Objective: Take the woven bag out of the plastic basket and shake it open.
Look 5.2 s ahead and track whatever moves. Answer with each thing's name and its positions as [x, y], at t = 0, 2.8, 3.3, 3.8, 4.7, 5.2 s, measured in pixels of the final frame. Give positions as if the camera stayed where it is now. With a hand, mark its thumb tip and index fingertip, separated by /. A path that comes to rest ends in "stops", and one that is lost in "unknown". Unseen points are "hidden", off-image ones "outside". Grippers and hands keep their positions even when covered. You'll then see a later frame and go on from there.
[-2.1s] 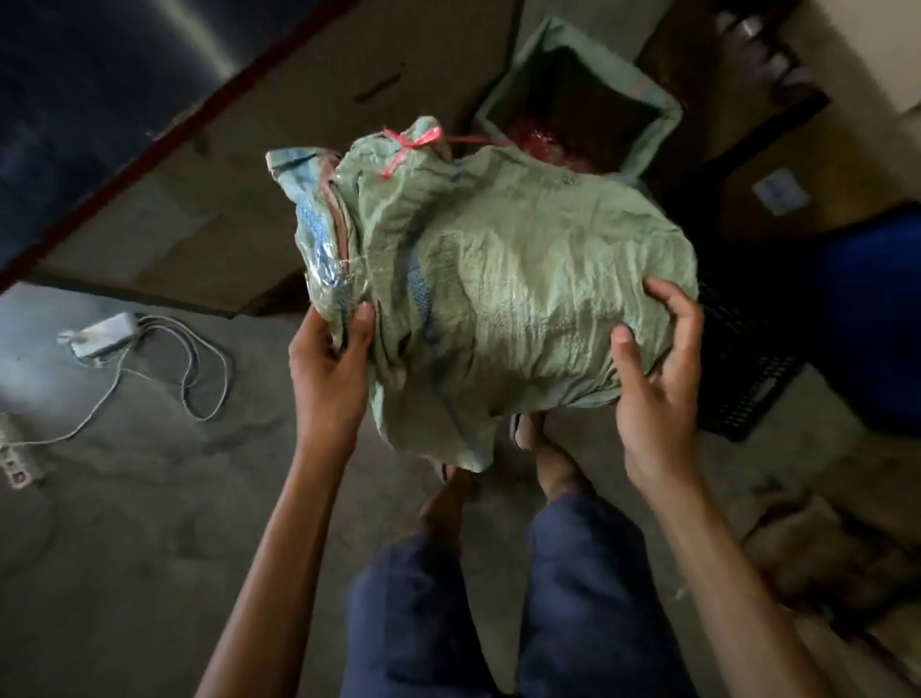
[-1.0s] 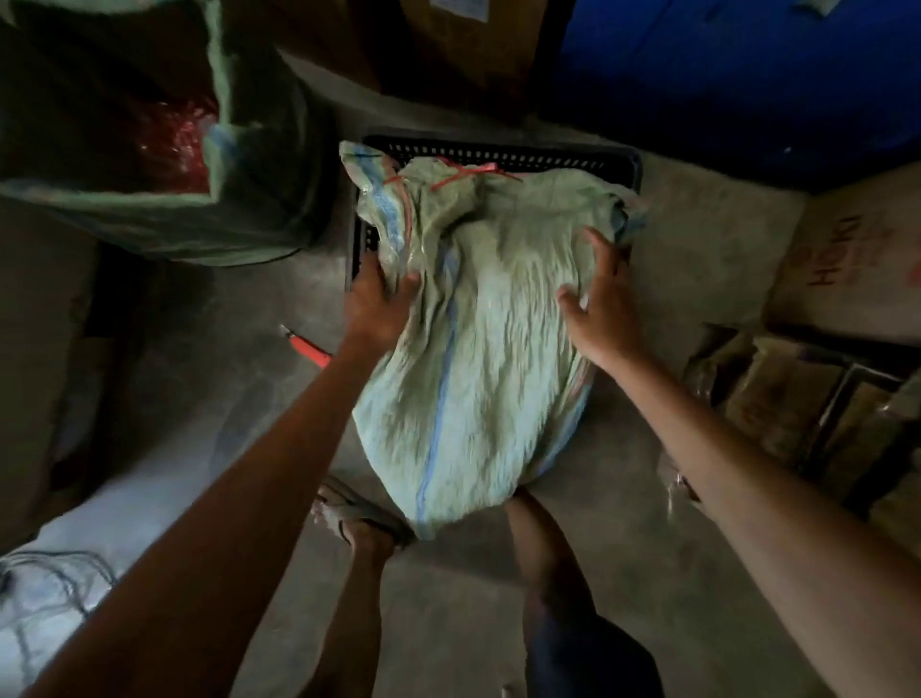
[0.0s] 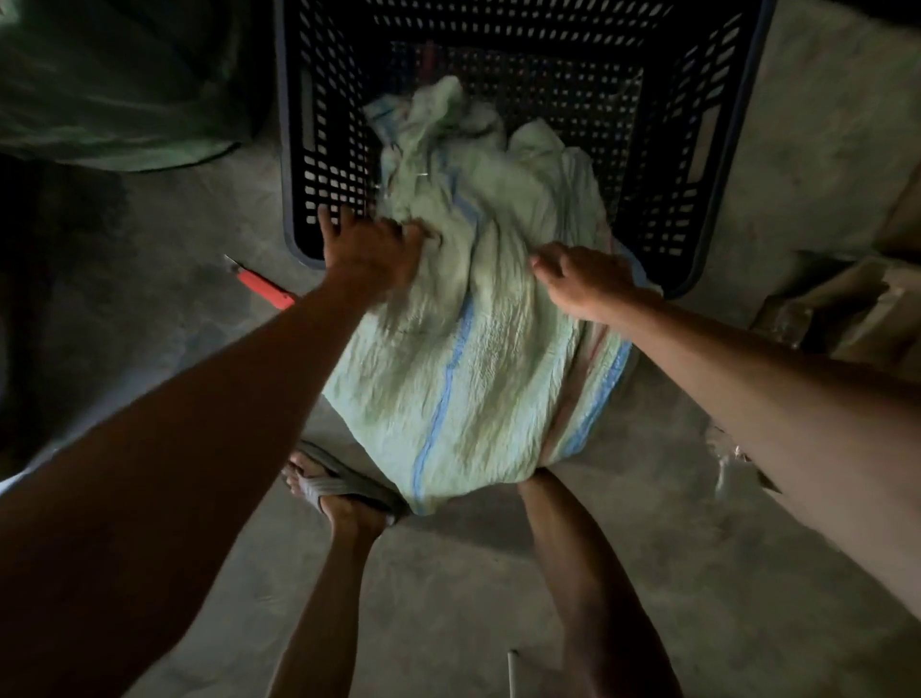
green striped woven bag: [482, 309] [504, 346] [505, 318] [511, 363] hidden hidden
left hand: [415, 230]/[394, 226] [327, 469]/[316, 468] [339, 419]/[331, 426] [267, 453]/[292, 447] unknown
right hand: [536, 257]/[542, 254] [590, 407]/[615, 389] [588, 409]/[595, 396] [677, 479]/[692, 449] unknown

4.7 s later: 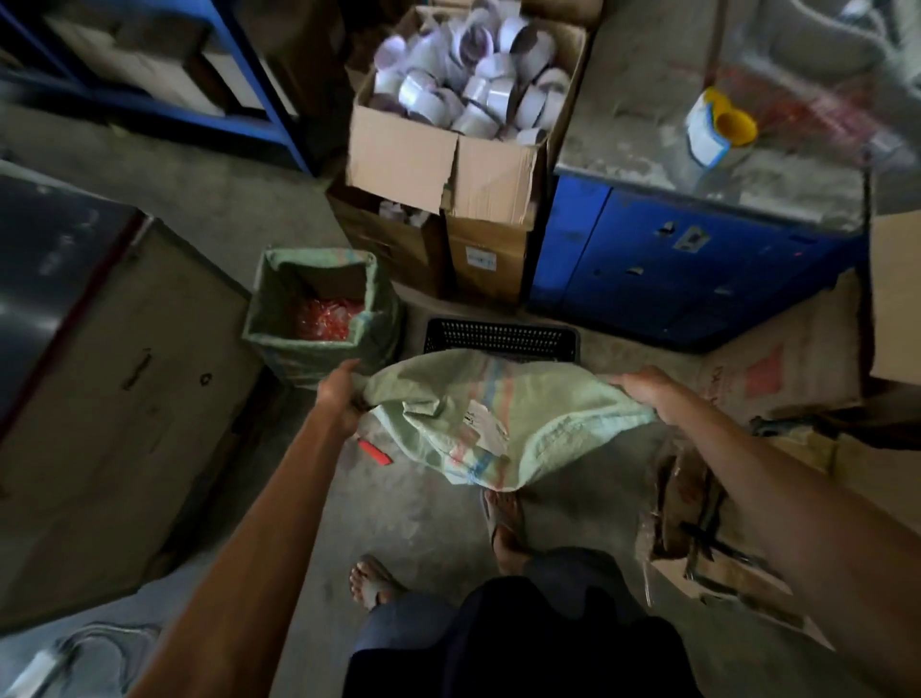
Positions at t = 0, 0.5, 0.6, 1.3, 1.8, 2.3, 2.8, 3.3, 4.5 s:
green striped woven bag: [497, 414] [499, 412] [497, 411] [515, 309] [531, 273] [551, 308] [565, 311] [582, 262] [554, 172]
left hand: [367, 362]/[371, 373] [385, 398]/[364, 363] [374, 377]/[356, 343] [342, 238]/[349, 259] [344, 179]/[367, 187] [434, 255]/[456, 244] [566, 334]/[536, 229] [552, 228]/[543, 129] [530, 259]/[493, 211]
right hand: [600, 377]/[615, 391] [633, 402]/[617, 361] [635, 366]/[631, 345] [716, 236]/[726, 268] [733, 172]/[745, 209] [687, 225]/[683, 293] [607, 203]/[570, 263] [589, 311]/[676, 187] [529, 182]/[559, 141]

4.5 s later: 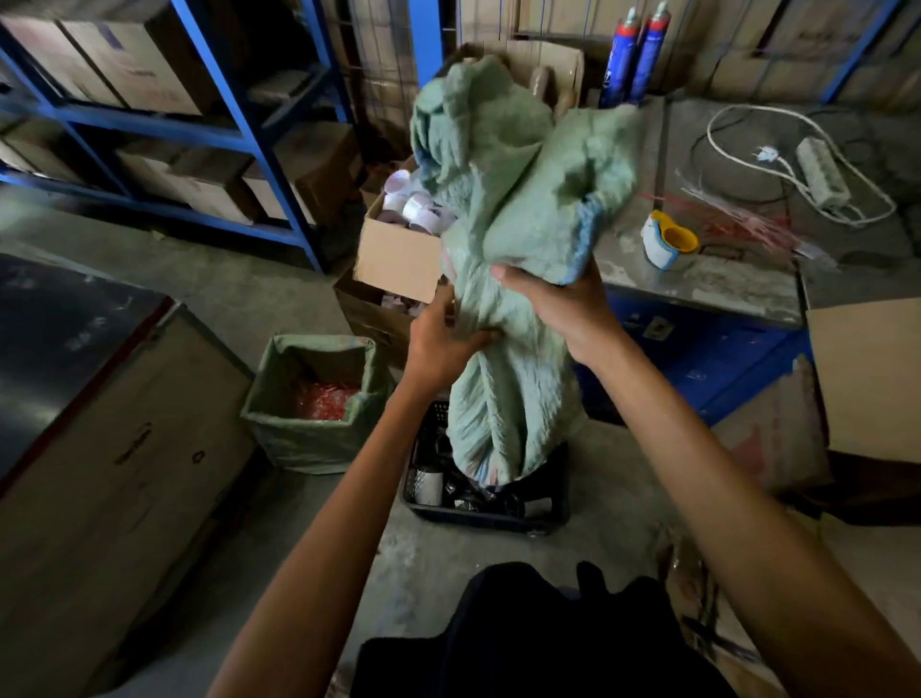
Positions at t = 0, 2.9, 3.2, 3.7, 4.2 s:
green striped woven bag: [515, 266] [442, 296] [477, 292] [495, 289] [521, 367]
left hand: [501, 333]/[471, 296] [464, 328]/[472, 325] [441, 284]/[484, 287] [458, 335]/[460, 329] [510, 335]/[518, 328]
right hand: [493, 272]/[518, 244] [533, 287]/[541, 259] [502, 431]/[574, 300] [550, 324]/[582, 284] [508, 347]/[576, 218]

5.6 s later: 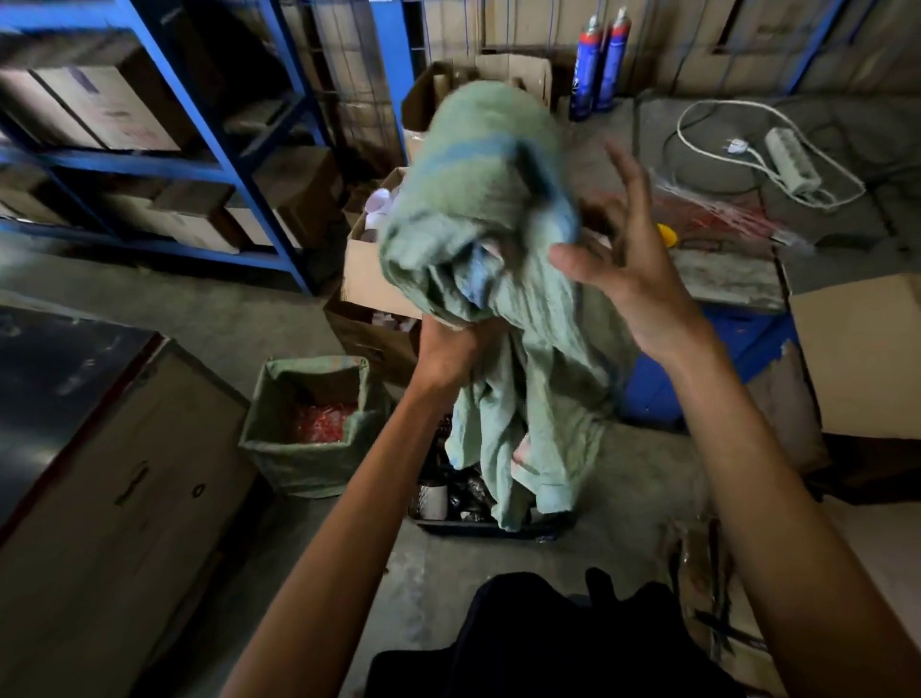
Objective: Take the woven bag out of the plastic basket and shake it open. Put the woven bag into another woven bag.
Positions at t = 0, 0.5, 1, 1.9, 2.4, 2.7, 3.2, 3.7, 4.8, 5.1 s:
green striped woven bag: [511, 281] [422, 288] [458, 319] [355, 418] [182, 488] [186, 510] [270, 471] [310, 432] [321, 424] [320, 411]
right hand: [547, 261]/[597, 160] [475, 395]/[536, 240] [528, 325]/[534, 226] [212, 396]/[202, 367] [40, 526]/[82, 464] [19, 536]/[75, 473] [186, 417]/[208, 400] [266, 378]/[272, 373] [337, 428]/[330, 408] [331, 416]/[330, 400]

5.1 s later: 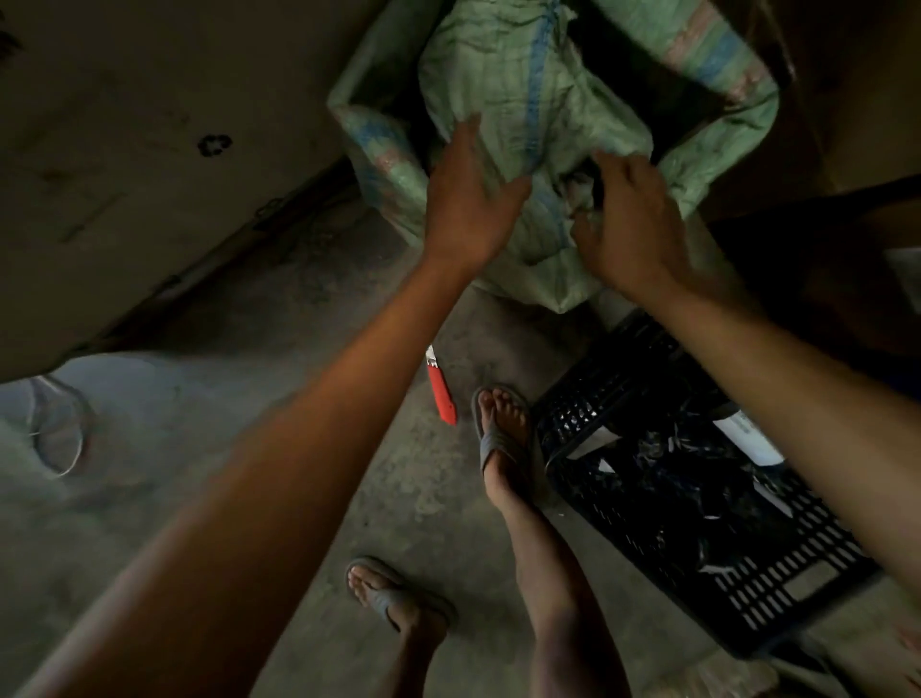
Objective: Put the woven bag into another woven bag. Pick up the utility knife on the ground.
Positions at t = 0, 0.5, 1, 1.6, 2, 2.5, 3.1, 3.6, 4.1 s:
green striped woven bag: [530, 122] [532, 86] stops
red utility knife: [440, 389] [440, 389] [438, 375] [426, 386] [335, 477] hidden hidden hidden hidden
left hand: [525, 178]/[468, 128] [361, 469]/[325, 425] [377, 450]/[342, 420] [374, 467]/[338, 440] [263, 592]/[190, 545] unknown
right hand: [577, 217]/[600, 159] [424, 449]/[429, 415] [418, 409]/[444, 387] [417, 418]/[430, 398] [320, 548]/[324, 506] unknown

